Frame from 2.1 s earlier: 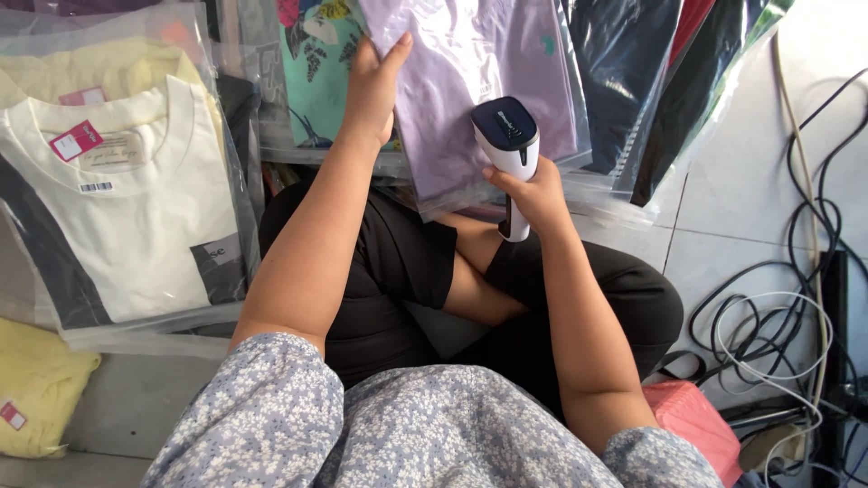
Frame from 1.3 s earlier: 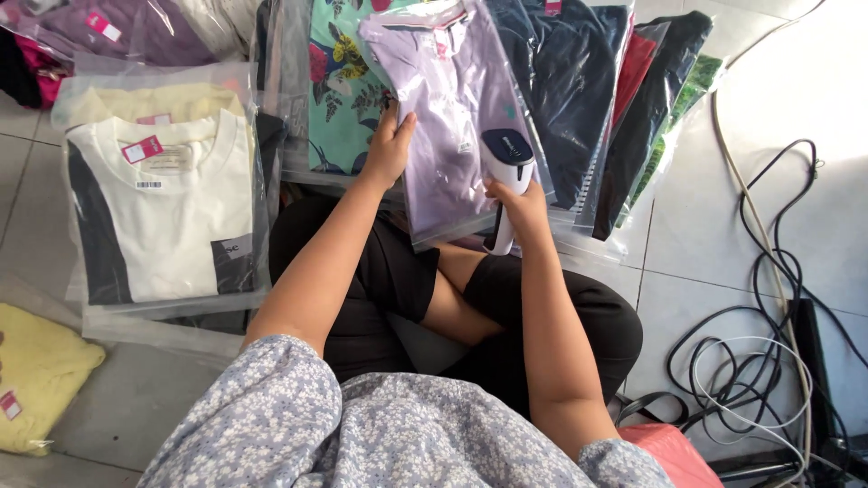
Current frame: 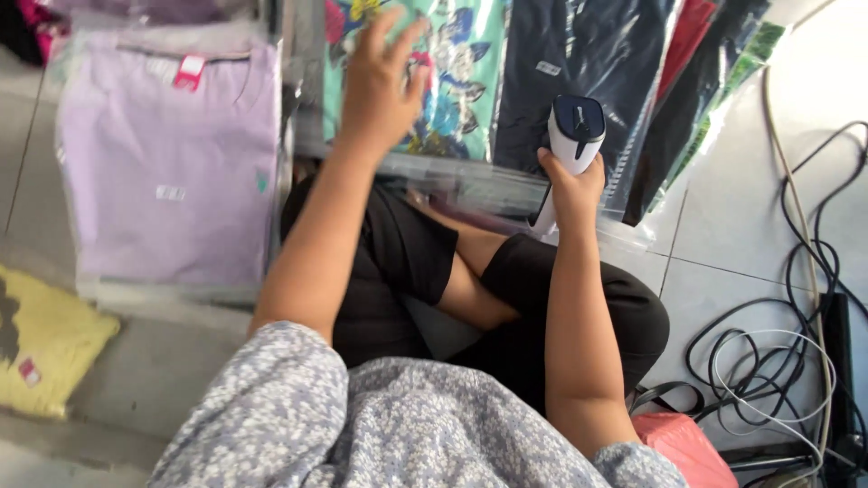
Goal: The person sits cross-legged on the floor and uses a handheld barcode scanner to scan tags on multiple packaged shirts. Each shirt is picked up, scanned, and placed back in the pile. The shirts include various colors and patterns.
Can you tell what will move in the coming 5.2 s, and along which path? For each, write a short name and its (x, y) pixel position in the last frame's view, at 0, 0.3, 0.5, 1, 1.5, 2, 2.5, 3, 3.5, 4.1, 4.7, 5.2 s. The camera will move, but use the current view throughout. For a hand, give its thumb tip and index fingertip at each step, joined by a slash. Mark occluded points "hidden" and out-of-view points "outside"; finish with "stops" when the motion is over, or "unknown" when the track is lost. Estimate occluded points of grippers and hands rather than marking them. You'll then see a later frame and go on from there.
white and black barcode scanner: (574, 144) (587, 134) (587, 130) (599, 132) (601, 132) (734, 144) (700, 158) (697, 186) (714, 215) (641, 135) (519, 149) (519, 146)
bagged navy shirt: (576, 65) (576, 65) (576, 65) (576, 65) (575, 72) (609, 105) (576, 176) (568, 210) (598, 189) (513, 95) (508, 83) (508, 82)
left hand: (415, 73)/(418, 26) (460, 79)/(472, 56) (464, 80)/(477, 57) (465, 80)/(477, 65) (468, 83)/(478, 67) (483, 94)/(489, 108) (499, 131)/(500, 132) (502, 181)/(482, 198) (511, 141)/(524, 124) (446, 70)/(413, 13) (431, 38)/(416, 16) (431, 33)/(419, 21)
right hand: (549, 156)/(567, 146) (554, 147)/(587, 141) (554, 145)/(584, 131) (561, 145)/(586, 139) (578, 146)/(585, 138) (748, 171)/(713, 166) (709, 193)/(660, 185) (670, 179)/(638, 154) (642, 177)/(630, 136) (617, 152)/(625, 133) (504, 174)/(508, 165) (501, 173)/(507, 163)

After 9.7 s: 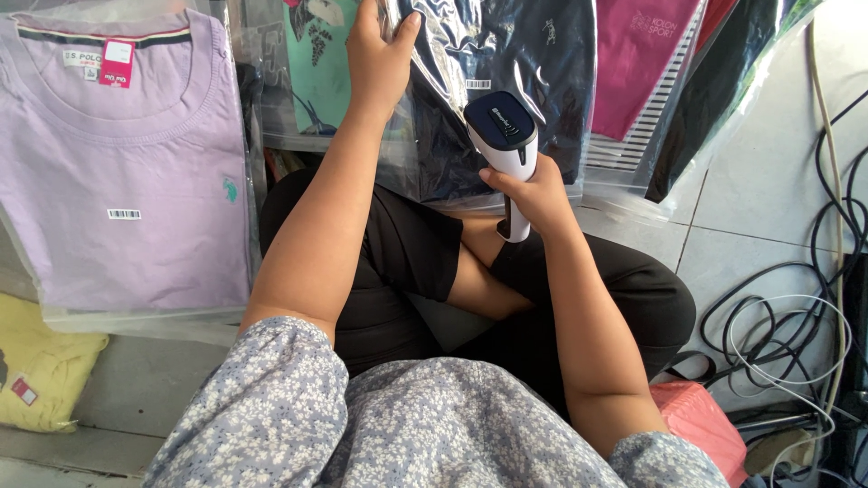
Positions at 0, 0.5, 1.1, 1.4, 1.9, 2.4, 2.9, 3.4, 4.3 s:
white and black barcode scanner: (507, 146) (506, 148) (506, 149) (507, 149) (505, 149) (505, 149) (578, 121) (574, 122) (594, 129)
bagged navy shirt: (502, 64) (503, 65) (504, 66) (504, 66) (505, 66) (505, 67) (501, 68) (497, 69) (515, 87)
left hand: (414, 21)/(398, 0) (415, 22)/(399, 1) (415, 23)/(400, 1) (415, 22)/(401, 3) (417, 24)/(400, 3) (416, 25)/(400, 2) (412, 25)/(397, 4) (435, 29)/outside (463, 73)/(441, 17)
right hand: (489, 178)/(496, 167) (489, 178)/(496, 167) (488, 179)/(496, 169) (488, 179)/(496, 169) (489, 180)/(496, 169) (489, 181)/(496, 168) (544, 143)/(561, 127) (542, 142)/(553, 132) (568, 153)/(576, 129)

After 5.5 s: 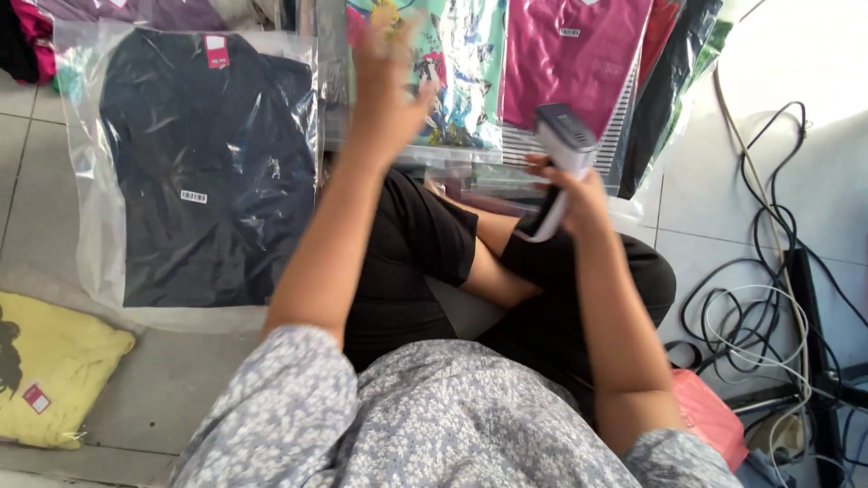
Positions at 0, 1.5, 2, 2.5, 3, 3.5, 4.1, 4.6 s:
white and black barcode scanner: (563, 157) (581, 138) (592, 136) (587, 148) (607, 136) (678, 126) (585, 125) (572, 130)
bagged mint floral shirt: (437, 57) (407, 49) (495, 85) (513, 104) (529, 97) (535, 92) (523, 94) (527, 92)
left hand: (431, 84)/(414, 23) (458, 112)/(464, 95) (532, 163)/(541, 157) (441, 84)/(429, 33) (451, 104)/(437, 55) (451, 96)/(444, 55) (456, 83)/(459, 70) (467, 77)/(454, 49)
right hand: (547, 175)/(543, 153) (583, 142)/(567, 123) (606, 143)/(580, 133) (586, 158)/(573, 149) (600, 155)/(599, 140) (665, 137)/(659, 128) (569, 144)/(572, 132) (549, 153)/(559, 144)

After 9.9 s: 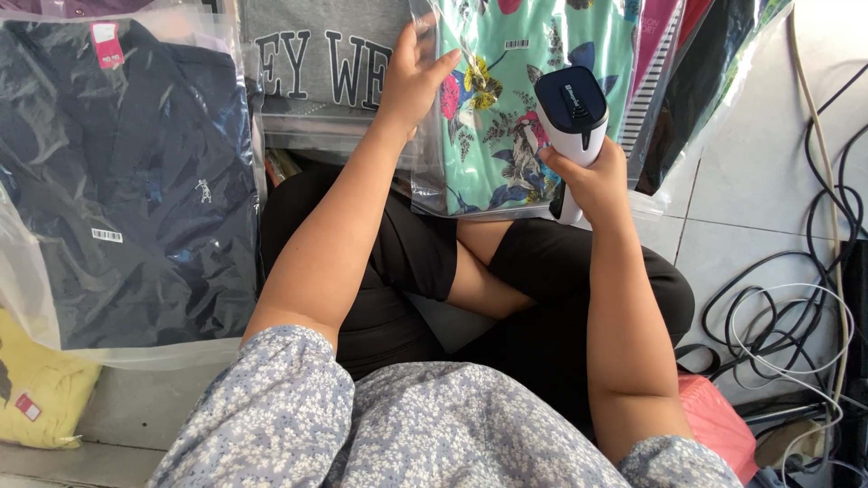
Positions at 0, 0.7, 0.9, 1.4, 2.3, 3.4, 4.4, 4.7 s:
white and black barcode scanner: (571, 126) (568, 127) (581, 116) (616, 114) (589, 125) (600, 116) (625, 112) (627, 111)
bagged mint floral shirt: (521, 88) (521, 93) (517, 94) (410, 123) (127, 167) (116, 177) stops
bagged magenta shirt: (655, 27) (655, 27) (655, 27) (655, 27) (655, 27) (655, 27) (552, 51) (547, 58)
left hand: (454, 60)/(435, 17) (469, 87)/(442, 20) (446, 81)/(441, 23) (357, 92)/(340, 29) outside (469, 119)/(472, 63) (481, 131)/(485, 91) (483, 76)/(454, 35)
right hand: (546, 157)/(562, 141) (543, 154)/(558, 137) (554, 142)/(568, 132) (587, 131)/(592, 119) (565, 140)/(573, 131) (566, 136)/(600, 104) (592, 129)/(607, 119) (585, 133)/(616, 115)

